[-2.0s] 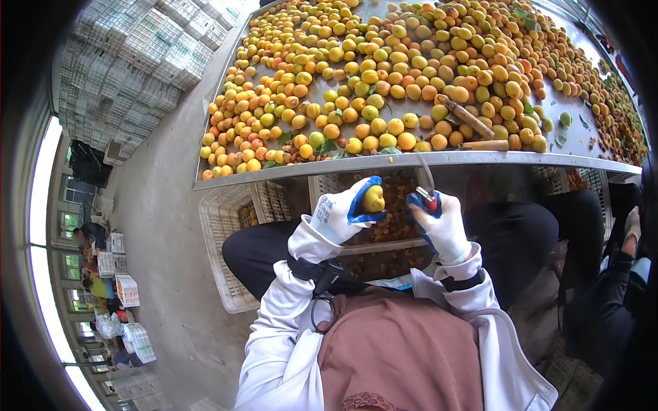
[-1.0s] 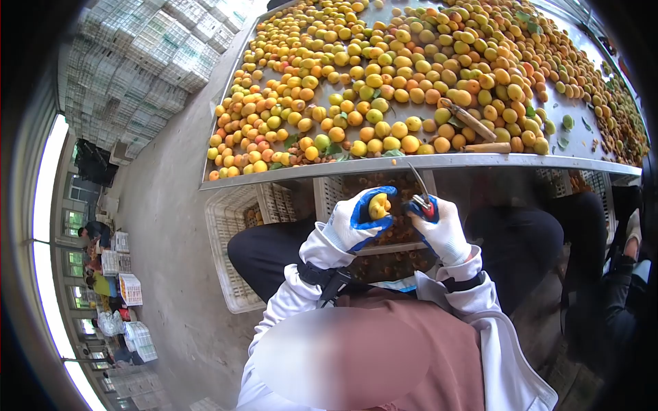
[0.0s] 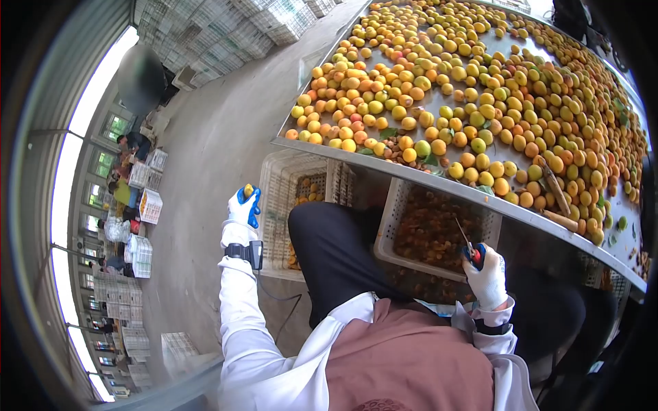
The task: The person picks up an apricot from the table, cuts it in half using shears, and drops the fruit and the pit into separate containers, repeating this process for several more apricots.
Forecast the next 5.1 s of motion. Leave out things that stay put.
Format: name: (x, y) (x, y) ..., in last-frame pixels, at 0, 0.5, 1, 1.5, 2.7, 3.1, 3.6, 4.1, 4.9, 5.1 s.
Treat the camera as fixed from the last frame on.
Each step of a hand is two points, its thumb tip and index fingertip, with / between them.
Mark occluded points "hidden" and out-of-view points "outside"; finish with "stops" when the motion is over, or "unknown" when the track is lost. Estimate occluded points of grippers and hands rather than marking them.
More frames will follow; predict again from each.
curved knife with red handle: (471, 251) (452, 249) (460, 248) (474, 236) (459, 251) (472, 247) (479, 243) (480, 240) (480, 241) (506, 241)
orange-yellow apricot: hidden hidden hidden (453, 108) (458, 232) (471, 228) (476, 228) (483, 228) (475, 223) (465, 222)
left hand: (257, 190)/(253, 191) (346, 130)/(334, 112) (430, 92)/(427, 74) (455, 106)/(456, 95) (458, 249)/(471, 221) (468, 227)/(478, 214) (472, 226)/(481, 216) (479, 228)/(487, 224) (477, 220)/(485, 223) (474, 234)/(468, 209)
right hand: (465, 257)/(473, 258) (451, 255)/(459, 252) (461, 255)/(470, 252) (471, 247)/(477, 238) (453, 266)/(459, 258) (465, 258)/(461, 250) (469, 252)/(462, 249) (468, 250)/(465, 245) (467, 250)/(460, 251) (491, 247)/(492, 236)

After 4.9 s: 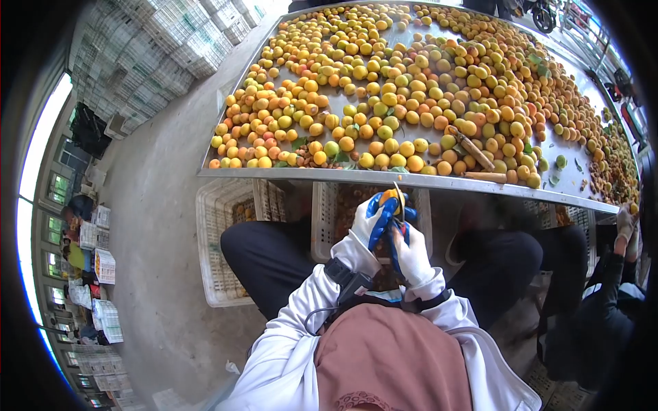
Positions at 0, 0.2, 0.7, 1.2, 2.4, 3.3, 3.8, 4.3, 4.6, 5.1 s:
curved knife with red handle: (402, 216) (429, 209) (421, 206) (424, 211) (483, 216) (471, 216) (469, 223) (458, 234) (440, 217) (447, 220)
orange-yellow apricot: (392, 201) (381, 202) (404, 230) (397, 223) (408, 243) (408, 247) (406, 249) (391, 235) (382, 223) (196, 211)
left hand: (391, 197)/(403, 199) (392, 211)/(381, 191) (414, 248)/(406, 213) (397, 208)/(399, 205) (405, 225)/(413, 239) (405, 224)/(410, 236) (402, 222)/(411, 232) (389, 214)/(403, 229) (375, 199)/(390, 216) (210, 209)/(199, 200)
right hand: (391, 228)/(385, 231) (415, 219)/(414, 209) (417, 214)/(404, 217) (401, 224)/(401, 216) (480, 201)/(466, 212) (467, 200)/(456, 207) (456, 211)/(446, 225) (434, 221)/(427, 221) (428, 206)/(422, 218) (431, 208)/(426, 223)

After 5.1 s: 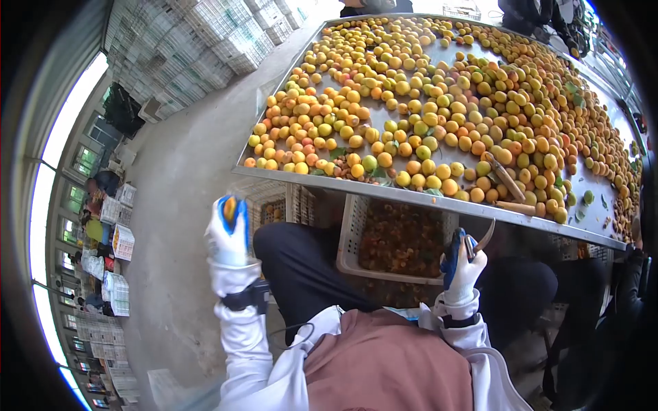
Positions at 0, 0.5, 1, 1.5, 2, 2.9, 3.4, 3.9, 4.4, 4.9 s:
curved knife with red handle: (474, 248) (456, 246) (465, 240) (449, 237) (427, 249) (434, 253) (436, 254) (434, 257) (435, 261) (433, 253)
yellow apricot: hidden hidden hidden (401, 123) (414, 213) (428, 230) (426, 230) stops
left hand: (244, 210)/(234, 199) (330, 118)/(316, 101) (363, 100)/(352, 89) (402, 132)/(405, 112) (413, 225)/(417, 185) (423, 235)/(434, 217) (427, 244)/(430, 212) (425, 231)/(438, 233) (429, 249)/(437, 220) (430, 251)/(432, 224)
right hand: (460, 234)/(453, 249) (439, 235)/(436, 242) (448, 231)/(446, 235) (434, 239)/(435, 242) (423, 258)/(417, 255) (427, 261)/(423, 255) (423, 262)/(422, 257) (422, 262)/(420, 254) stops

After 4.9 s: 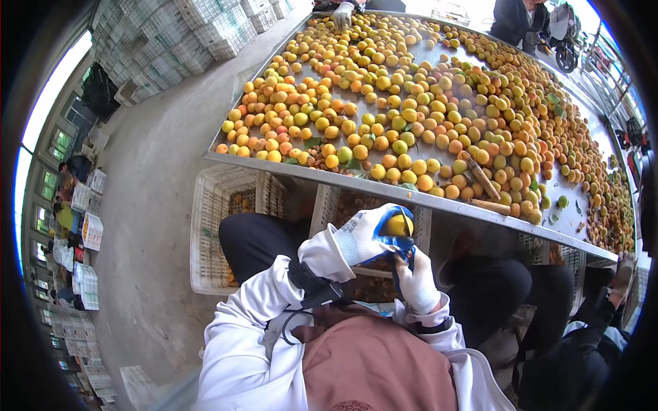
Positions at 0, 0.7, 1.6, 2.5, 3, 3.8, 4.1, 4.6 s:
curved knife with red handle: (408, 247) (409, 249) (404, 250) (412, 248) (405, 252) (408, 257) (407, 252) (396, 257)
yellow apricot: (398, 226) (400, 223) (392, 225) (410, 221) (406, 226) (407, 228) (410, 226) (402, 229)
left hand: (406, 244)/(408, 217) (405, 243)/(409, 214) (399, 235)/(403, 195) (421, 230)/(413, 219) (413, 225)/(412, 227) (412, 245)/(412, 213) (425, 238)/(412, 218) (415, 232)/(403, 229)
right hand: (396, 257)/(392, 248) (396, 256)/(394, 251) (393, 258)/(389, 258) (399, 252)/(395, 250) (393, 251)/(384, 257) (394, 250)/(390, 249) (397, 247)/(395, 243) (375, 261)/(372, 255)

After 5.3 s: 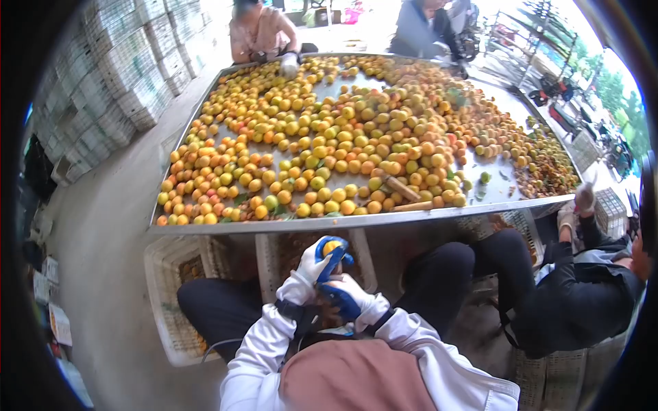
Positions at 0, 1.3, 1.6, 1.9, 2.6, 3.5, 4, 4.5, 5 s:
curved knife with red handle: (338, 271) (372, 246) (361, 239) (354, 243) (340, 263) (344, 259) (352, 272) (357, 276) (365, 276)
yellow apricot: (331, 249) (330, 246) (336, 245) hidden hidden (311, 249) (322, 256) (332, 257) (339, 256)
left hand: (343, 249)/(344, 244) (333, 241)/(336, 241) (343, 244)/(336, 230) (341, 246)/(346, 235) (334, 249)/(345, 254) (305, 254)/(314, 234) (321, 265)/(325, 243) (336, 271)/(320, 229) (339, 271)/(325, 229)
right hand: (324, 281)/(323, 287) (355, 249)/(357, 254) (349, 239)/(348, 238) (343, 246)/(346, 242) (332, 260)/(339, 251) (344, 273)/(344, 272) (351, 284)/(351, 280) (354, 287)/(355, 284) (357, 286)/(352, 285)

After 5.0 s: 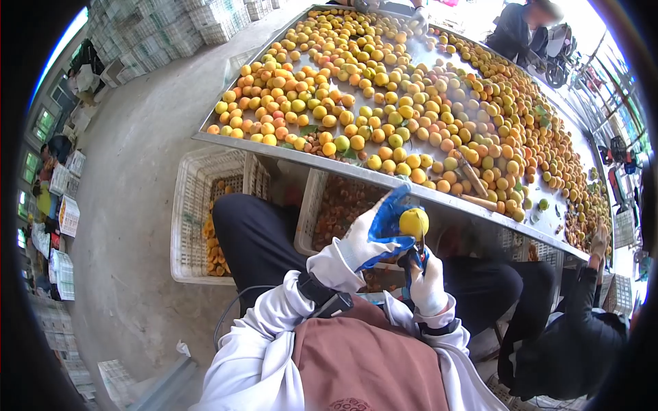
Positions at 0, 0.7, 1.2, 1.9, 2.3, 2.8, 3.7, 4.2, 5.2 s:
curved knife with red handle: (422, 253) (425, 257) (422, 256) (412, 253) (411, 247) (410, 241) (413, 243) stops
left hand: (411, 239)/(406, 190) (418, 247)/(424, 225) (417, 246)/(422, 216) (423, 231)/(418, 220) (420, 226)/(420, 216) (412, 209)/(415, 214) (421, 219)/(418, 215) (421, 223)/(420, 214) (417, 212)/(423, 204)
right hand: (410, 260)/(405, 256) (412, 262)/(403, 254) (410, 263)/(402, 254) (405, 255)/(392, 263) (403, 251)/(394, 256) (405, 242)/(403, 237) (413, 239)/(402, 250) (411, 244)/(404, 241) (405, 245)/(399, 243)

